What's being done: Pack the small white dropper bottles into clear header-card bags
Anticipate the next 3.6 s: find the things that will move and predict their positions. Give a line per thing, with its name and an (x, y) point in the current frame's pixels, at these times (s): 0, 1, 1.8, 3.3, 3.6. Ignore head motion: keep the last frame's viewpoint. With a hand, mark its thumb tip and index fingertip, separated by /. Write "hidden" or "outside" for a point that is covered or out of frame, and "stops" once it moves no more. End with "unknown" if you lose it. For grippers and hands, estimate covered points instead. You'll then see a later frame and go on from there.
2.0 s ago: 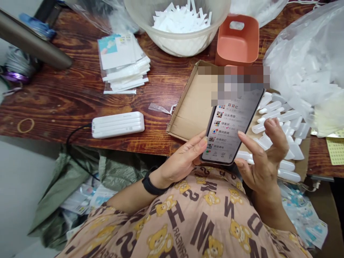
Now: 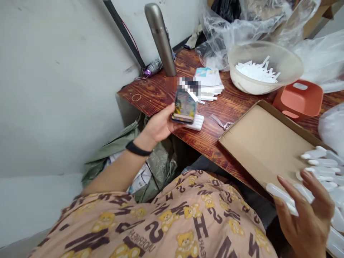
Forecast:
large clear plastic bag of bottles: (333, 128) (333, 128) (333, 128) outside outside
left hand: (177, 105)/(187, 105) outside (338, 131)/(339, 141) (323, 151)/(309, 150) (324, 151)/(307, 150)
right hand: (274, 194)/(286, 182) outside outside outside outside

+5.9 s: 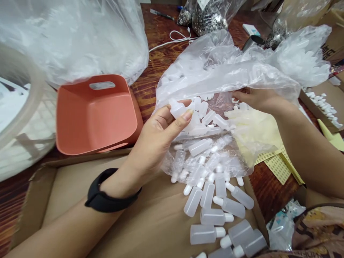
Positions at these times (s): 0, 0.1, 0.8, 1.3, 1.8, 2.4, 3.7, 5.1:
small translucent dropper bottle: (180, 112) (181, 112) (206, 142) (197, 190) (184, 226) (187, 238) (184, 230) (166, 241)
small dropper nozzle insert: hidden hidden hidden (243, 178) (210, 203) (204, 245) (205, 223) (192, 226)
left hand: (195, 110)/(192, 102) (197, 112)/(193, 104) (213, 146)/(213, 132) (222, 200)/(215, 181) (198, 238)/(202, 207) (196, 254)/(200, 222) (192, 246)/(196, 215) (179, 257)/(182, 222)

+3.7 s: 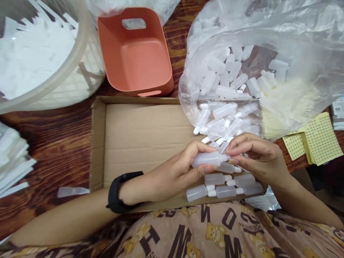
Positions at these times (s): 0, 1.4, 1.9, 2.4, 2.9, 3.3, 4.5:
small translucent dropper bottle: (207, 160) (196, 160) (211, 212) (213, 231) (209, 237) (202, 226) (168, 200)
white bottle cap: hidden (234, 142) (244, 214) (236, 232) (226, 233) (224, 225) (179, 189)
small dropper nozzle insert: (226, 157) (217, 155) hidden hidden hidden hidden hidden
left hand: (214, 167)/(216, 155) (207, 168)/(207, 154) (222, 228)/(223, 197) (219, 247)/(224, 221) (212, 250)/(218, 227) (208, 242)/(212, 217) (179, 207)/(179, 191)
right hand: (226, 160)/(226, 155) (237, 145)/(227, 135) (244, 209)/(253, 237) (236, 237)/(227, 219) (229, 241)/(225, 231) (220, 239)/(220, 220) (207, 175)/(203, 163)

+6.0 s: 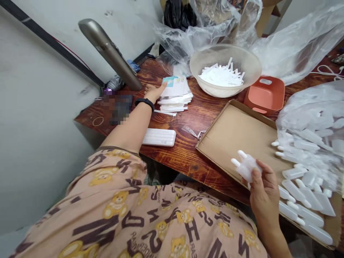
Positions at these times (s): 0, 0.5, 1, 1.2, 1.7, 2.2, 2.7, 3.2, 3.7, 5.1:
small translucent dropper bottle: (245, 171) (242, 175) (263, 168) (269, 172) (256, 166) (257, 162) (253, 162) (257, 162) (256, 160) (252, 154)
white bottle cap: (235, 163) (231, 167) (253, 155) (260, 160) (247, 156) (249, 153) (250, 151) (251, 150) (252, 148) (245, 140)
small translucent dropper bottle: (251, 163) (247, 166) (275, 163) (281, 167) (266, 160) (267, 159) (265, 159) (268, 160) (268, 158) (262, 148)
clear header-card bag: (173, 87) (161, 80) (245, 121) (250, 126) (252, 137) (256, 144) (253, 144) (264, 152) (259, 155) (261, 152)
white adhesive backing strip: hidden (158, 102) (260, 164) (268, 170) (276, 177) (281, 177) (282, 181) (286, 202) (288, 198) (289, 215)
left hand: (169, 83)/(160, 82) (158, 75)/(158, 76) (239, 129)/(233, 130) (247, 134)/(236, 140) (271, 163)/(258, 149) (274, 163)/(268, 155) (268, 151)/(256, 135) (276, 163)/(263, 145) (273, 162)/(260, 146) (266, 160)/(259, 152)
right hand: (253, 170)/(253, 163) (250, 174)/(249, 165) (272, 170)/(275, 162) (279, 179)/(287, 170) (268, 169)/(269, 159) (257, 176)/(270, 164) (256, 179)/(273, 164) (254, 172)/(285, 168) (258, 178)/(289, 172) (264, 177)/(276, 170)

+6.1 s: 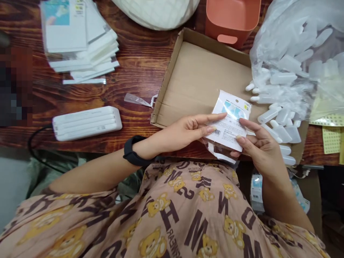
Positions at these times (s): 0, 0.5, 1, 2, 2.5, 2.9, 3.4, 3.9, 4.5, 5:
clear header-card bag: (230, 122) (226, 125) (227, 114) (205, 97) (202, 83) (221, 112) (222, 121) (216, 122) (228, 134) (231, 129)
white adhesive backing strip: (221, 156) (224, 156) (206, 95) outside hidden hidden hidden hidden hidden hidden
left hand: (217, 131)/(229, 115) (218, 131)/(227, 120) (220, 131)/(233, 115) (201, 114)/(209, 103) (192, 102)/(201, 83) (208, 118)/(219, 104) (212, 137)/(224, 117) (210, 128)/(203, 101) (224, 137)/(233, 130) (228, 135)/(223, 108)
right hand: (237, 137)/(236, 120) (239, 137)/(235, 129) (213, 149)/(217, 147) outside outside/(209, 7) (245, 128)/(233, 127) (227, 153)/(222, 151) (216, 155)/(211, 156) (221, 164)/(219, 169) (225, 166)/(222, 169)

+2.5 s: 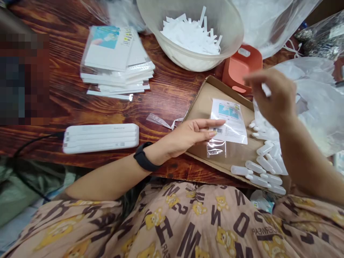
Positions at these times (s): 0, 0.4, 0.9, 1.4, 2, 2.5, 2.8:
clear header-card bag: (228, 123) (237, 145) (236, 152) (231, 152) (240, 164) (244, 160) (239, 158)
left hand: (218, 135)/(226, 122) (228, 149)/(234, 138) (228, 165)/(237, 149) (228, 157)/(217, 130) (237, 166)/(242, 159) (242, 166)/(235, 140) (238, 173)/(231, 136)
right hand: (252, 80)/(240, 79) (254, 161)/(249, 161) (237, 181)/(238, 180) (230, 183)/(227, 184) (235, 192)/(234, 197) (238, 194)/(236, 196) (234, 189)/(235, 191)

